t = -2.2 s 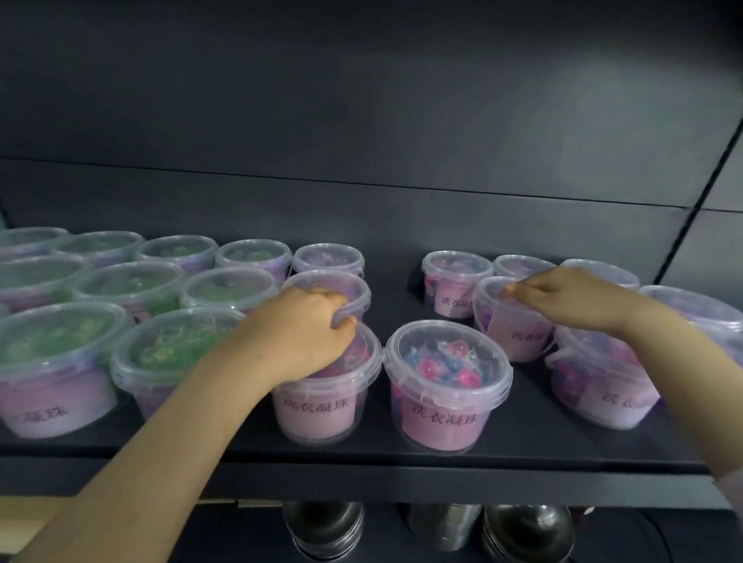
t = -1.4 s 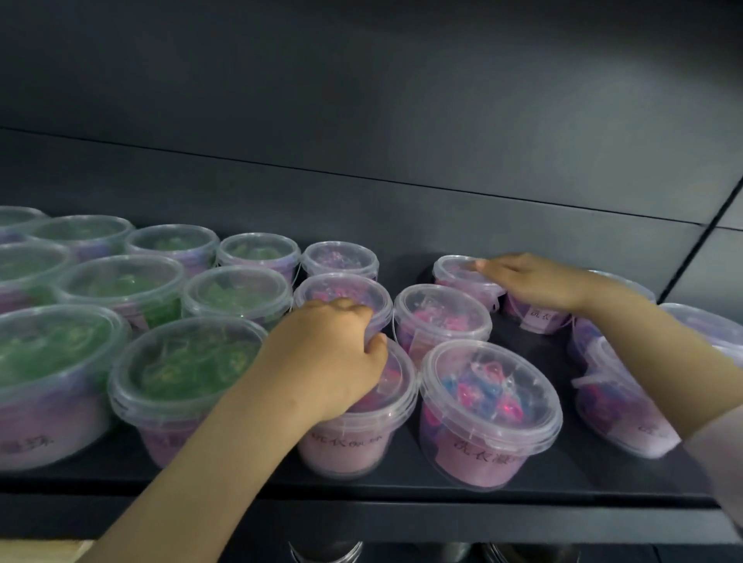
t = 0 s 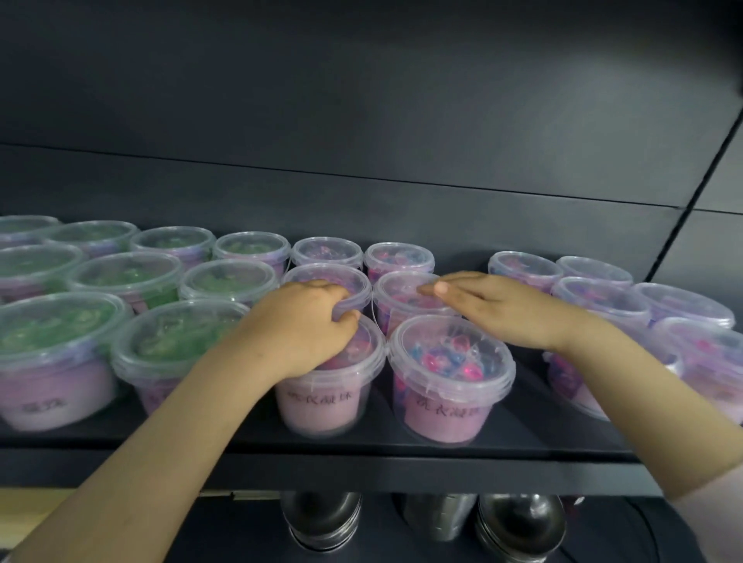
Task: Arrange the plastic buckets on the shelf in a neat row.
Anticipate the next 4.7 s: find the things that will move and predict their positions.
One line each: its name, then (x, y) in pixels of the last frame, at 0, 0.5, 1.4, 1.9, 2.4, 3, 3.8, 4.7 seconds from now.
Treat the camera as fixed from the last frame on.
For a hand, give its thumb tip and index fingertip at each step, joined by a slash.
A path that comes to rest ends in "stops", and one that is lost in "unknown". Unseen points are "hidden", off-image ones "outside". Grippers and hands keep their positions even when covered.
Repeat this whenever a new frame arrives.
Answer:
clear bucket of pink and blue laundry pods: (598, 374) (598, 374) (586, 379) (575, 386) (565, 382) stops
clear bucket of pink and blue laundry pods: (599, 304) (599, 304) (599, 304) (599, 304) (568, 315) (506, 302) stops
clear bucket of pink laundry pods: (524, 273) (524, 273) (524, 273) (524, 273) (524, 273) (530, 282) (461, 267) (473, 264)
left hand: (354, 306)/(349, 290) (356, 305)/(350, 294) (495, 380)/(497, 370) (516, 364)/(517, 342) (472, 310)/(466, 299) (475, 307)/(462, 295) (479, 308)/(460, 296) (486, 278)/(493, 276)
right hand: (437, 289)/(413, 289) (460, 380)/(435, 354) (614, 395)/(594, 365) (628, 359)/(585, 324) (585, 291)/(561, 307) (528, 252)/(503, 276) (476, 250)/(464, 269) (604, 347)/(565, 331)

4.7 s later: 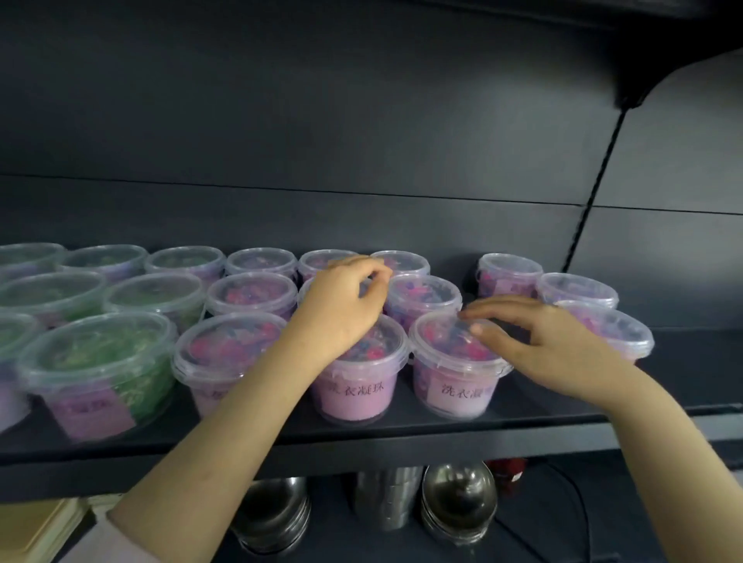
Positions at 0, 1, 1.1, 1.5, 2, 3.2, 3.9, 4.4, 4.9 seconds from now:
clear bucket of bright pink laundry pods: (609, 334) (593, 346) (584, 349) (566, 356) (571, 362) (560, 364) stops
clear bucket of pink and blue laundry pods: (577, 294) (577, 294) (577, 294) (577, 294) (577, 294) (504, 301) (504, 301) (511, 301) (511, 301)
clear bucket of pink laundry pods: (509, 276) (509, 276) (509, 276) (509, 276) (509, 276) (509, 276) (509, 276) (515, 278) (458, 269)
left hand: (383, 275)/(394, 274) (494, 353)/(483, 344) (493, 351)/(484, 342) (490, 349)/(482, 340) (497, 353)/(490, 343) (463, 304)/(459, 292) (463, 304)/(459, 287) (464, 303)/(459, 293) (464, 303)/(457, 295)
right hand: (473, 327)/(452, 317) (598, 351)/(590, 333) (593, 353)/(580, 332) (574, 368)/(564, 345) (589, 368)/(570, 336) (494, 272)/(485, 295) (505, 286)/(516, 305) (530, 259)/(514, 274) (467, 256)/(453, 268)

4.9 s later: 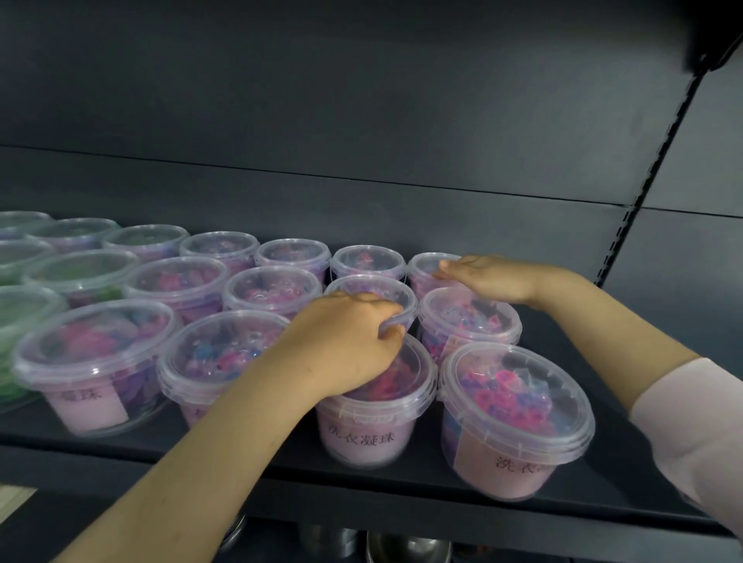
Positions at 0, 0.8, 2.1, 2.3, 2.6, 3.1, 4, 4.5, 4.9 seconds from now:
clear bucket of bright pink laundry pods: (512, 420) (512, 420) (502, 413) (502, 411) (502, 412) (504, 419) (502, 416) stops
left hand: (399, 318)/(404, 306) (398, 319)/(406, 300) (427, 420)/(417, 378) (423, 418)/(420, 374) (417, 423)/(420, 369) (369, 427)/(384, 345) (366, 407)/(388, 348) (363, 422)/(387, 376) (410, 333)/(419, 309)
right hand: (437, 259)/(429, 272) (472, 292)/(448, 312) (539, 453)/(524, 398) (535, 450)/(525, 398) (540, 454)/(529, 389) (497, 437)/(493, 373) (508, 420)/(492, 380) (513, 453)/(499, 412) (520, 342)/(497, 325)

